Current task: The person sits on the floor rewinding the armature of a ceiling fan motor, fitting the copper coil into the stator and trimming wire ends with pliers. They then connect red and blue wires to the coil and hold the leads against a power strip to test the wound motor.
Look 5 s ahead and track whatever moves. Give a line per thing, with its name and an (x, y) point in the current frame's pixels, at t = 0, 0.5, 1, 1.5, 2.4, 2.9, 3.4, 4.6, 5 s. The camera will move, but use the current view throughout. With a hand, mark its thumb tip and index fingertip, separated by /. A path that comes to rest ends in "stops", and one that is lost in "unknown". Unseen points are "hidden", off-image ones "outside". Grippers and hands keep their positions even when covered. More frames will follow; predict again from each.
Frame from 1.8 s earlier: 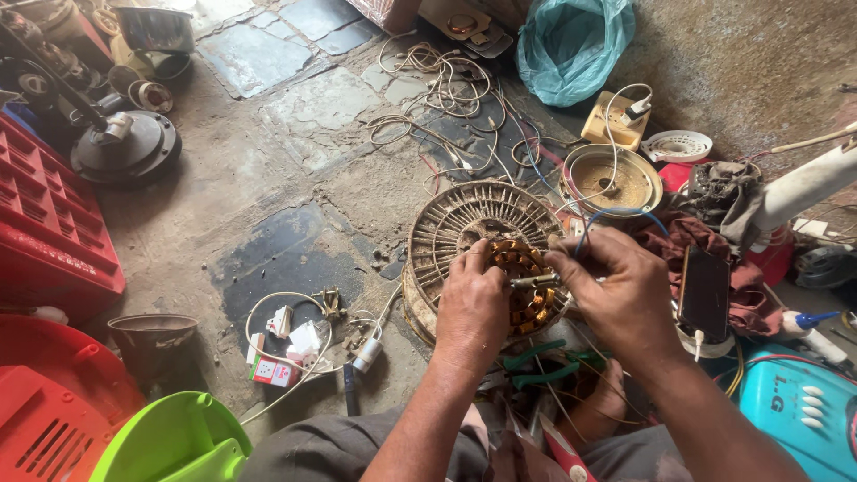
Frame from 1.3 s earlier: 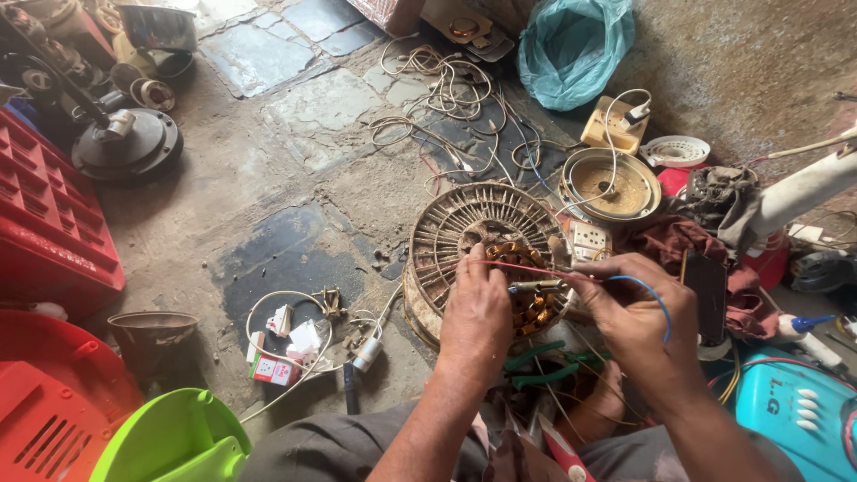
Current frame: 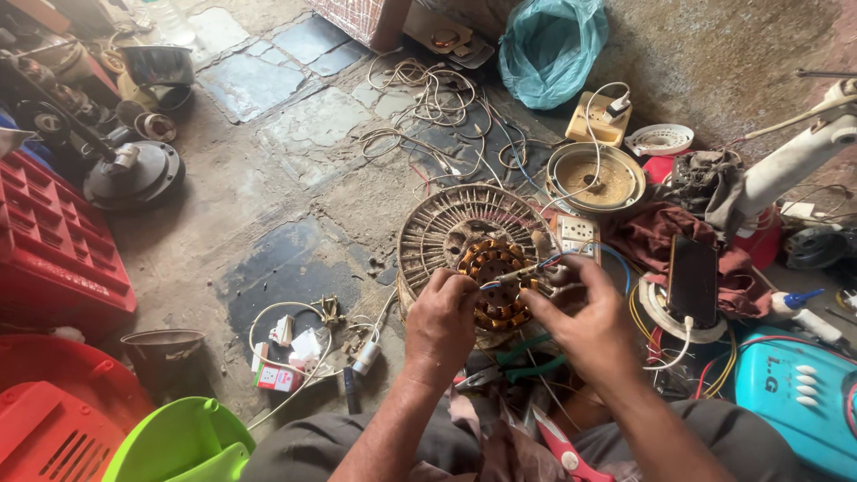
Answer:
copper-wound fan stator with lead wires: (495, 284) (490, 277) (491, 265) (494, 267) (496, 271) (502, 287) (502, 287) (497, 279) (495, 267)
left hand: (476, 292)/(472, 290) (499, 298)/(494, 292) (499, 306)/(499, 286) (499, 306)/(508, 294) (499, 302)/(501, 292) (464, 256)/(488, 227) (316, 29)/(321, 8) (480, 285)/(482, 271) (479, 297)/(488, 266)
right hand: (534, 296)/(554, 270) (529, 311)/(529, 307) (518, 298)/(513, 297) (524, 299)/(520, 294) (520, 293)/(525, 283) outside (787, 145)/(783, 145) (520, 312)/(519, 292) (491, 306)/(494, 283)

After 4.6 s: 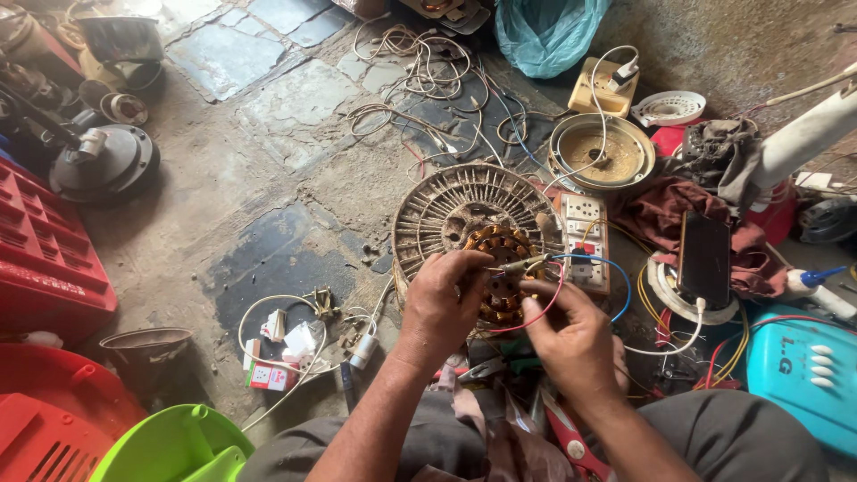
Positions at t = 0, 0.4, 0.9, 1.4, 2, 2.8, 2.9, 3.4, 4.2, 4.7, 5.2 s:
left hand: (484, 276)/(485, 260) (483, 288)/(493, 255) (474, 281)/(483, 255) (489, 282)/(490, 271) (484, 269)/(484, 257) (474, 268)/(479, 258) (469, 268)/(475, 259) (472, 275)/(473, 260) (483, 249)/(478, 241) (478, 252)/(476, 242) (474, 267)/(472, 253)
right hand: (526, 303)/(526, 281) (496, 297)/(498, 272) (524, 289)/(525, 284) (529, 295)/(520, 292) (512, 322)/(514, 311) (538, 272)/(556, 240) (543, 260)/(551, 246) (540, 283)/(552, 252) (500, 328)/(508, 293) (464, 294)/(480, 284) (521, 295)/(530, 284)

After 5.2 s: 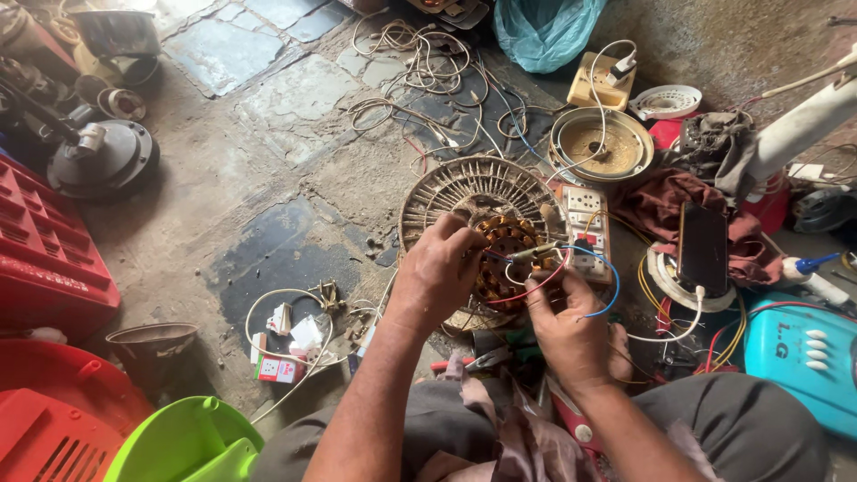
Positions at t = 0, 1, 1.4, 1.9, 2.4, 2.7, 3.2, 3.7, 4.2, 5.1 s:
long white insulation sleeve: hidden hidden hidden hidden (706, 451) (657, 397) (772, 471) (750, 458) (701, 435) (652, 440)
left hand: (482, 256)/(480, 242) (204, 266)/(178, 240) outside/(553, 431) outside/(556, 470) outside (398, 424)/(401, 409) (538, 432)/(537, 421) (549, 414)/(541, 399) (533, 408)/(533, 399) (428, 295)/(419, 303)
right hand: (528, 283)/(536, 273) (566, 284)/(573, 259) (699, 388)/(699, 374) (563, 362)/(559, 363) (840, 451)/(823, 425) outside (629, 414)/(623, 406) (578, 428)/(578, 405) (551, 419)/(551, 398) (513, 303)/(511, 311)

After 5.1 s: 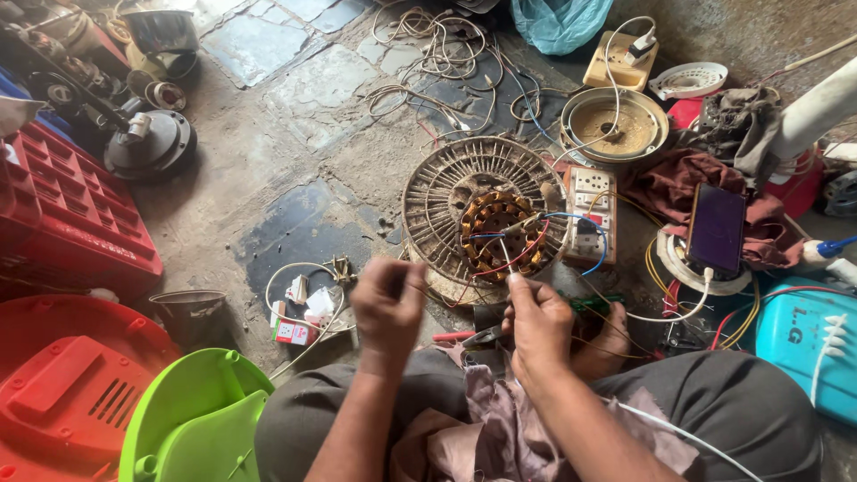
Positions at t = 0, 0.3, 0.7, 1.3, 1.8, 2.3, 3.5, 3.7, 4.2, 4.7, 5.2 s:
long white insulation sleeve: (649, 418) (650, 411) (699, 461) (649, 417) (657, 430) (709, 417) (576, 298) stops
red-handled scissors: (589, 414) (589, 414) (589, 414) (591, 427) (601, 454) (568, 405) (544, 404) (551, 412) stops
left hand: (424, 266)/(416, 273) (503, 330)/(517, 303) (468, 328)/(463, 329) (470, 332)/(466, 333) (486, 328)/(476, 327) (528, 324)/(517, 322) (509, 344)/(511, 337) (511, 342)/(508, 336) (503, 288)/(482, 246) (446, 213)/(435, 221) (502, 274)/(500, 256)
right hand: (514, 280)/(512, 288) (523, 321)/(527, 324) (557, 395)/(556, 367) (606, 481)/(608, 416) outside/(644, 433) (574, 466)/(567, 406) (546, 409)/(548, 366) (524, 360)/(525, 344) (580, 270)/(575, 255) (534, 208)/(538, 195) (531, 206)/(532, 184)

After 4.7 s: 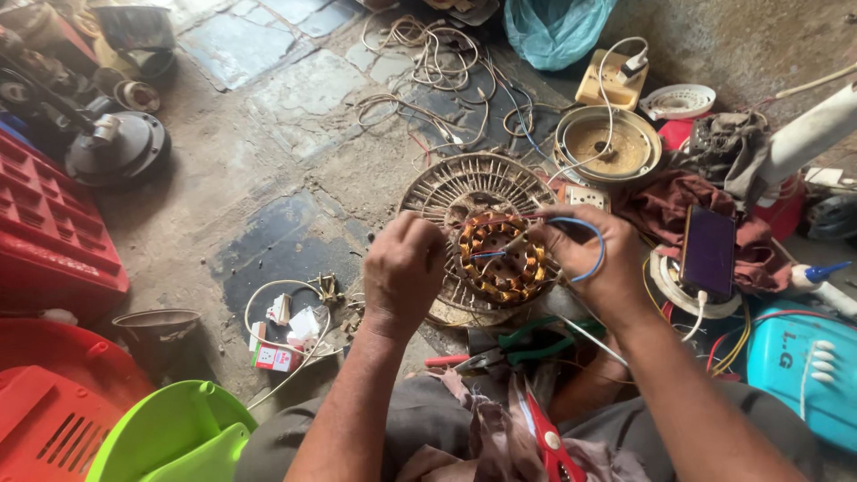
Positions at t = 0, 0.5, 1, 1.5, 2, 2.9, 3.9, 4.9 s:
left hand: (444, 234)/(432, 242) (502, 300)/(500, 280) (492, 295)/(512, 282) (495, 283)/(498, 273) (497, 287)/(502, 281) (514, 290)/(522, 283) (518, 287)/(518, 281) (518, 291)/(526, 280)
right hand: (537, 232)/(540, 218) (533, 230)/(534, 207) (541, 269)/(541, 236) (535, 290)/(535, 268) (544, 291)/(547, 267) (540, 286)/(530, 288) (554, 302)/(561, 281) (569, 304)/(568, 294)

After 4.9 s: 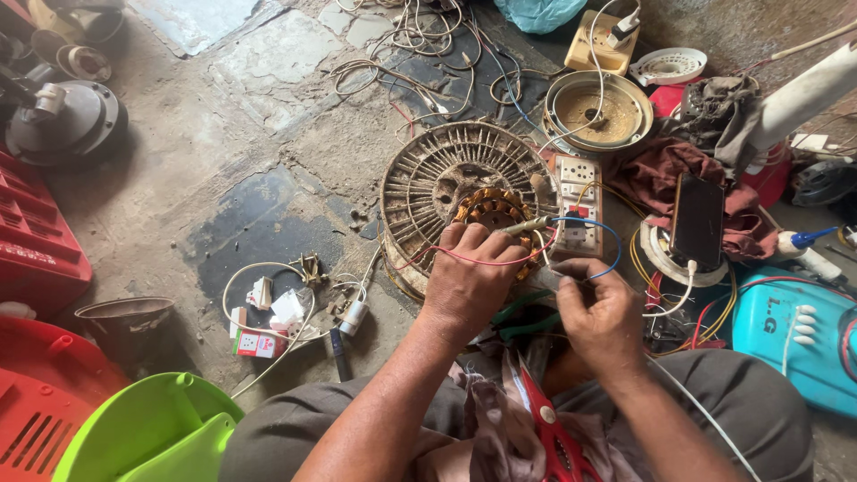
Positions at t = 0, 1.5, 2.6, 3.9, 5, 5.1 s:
left hand: (511, 265)/(519, 254) (515, 264)/(519, 251) (498, 252)/(497, 248) (501, 254)/(503, 253) (500, 249)/(496, 246) (503, 248)/(499, 246)
right hand: (563, 277)/(561, 267) (538, 263)/(547, 257) (529, 264)/(535, 251) (531, 264)/(538, 246) (529, 256)/(531, 241) (525, 257)/(527, 240)

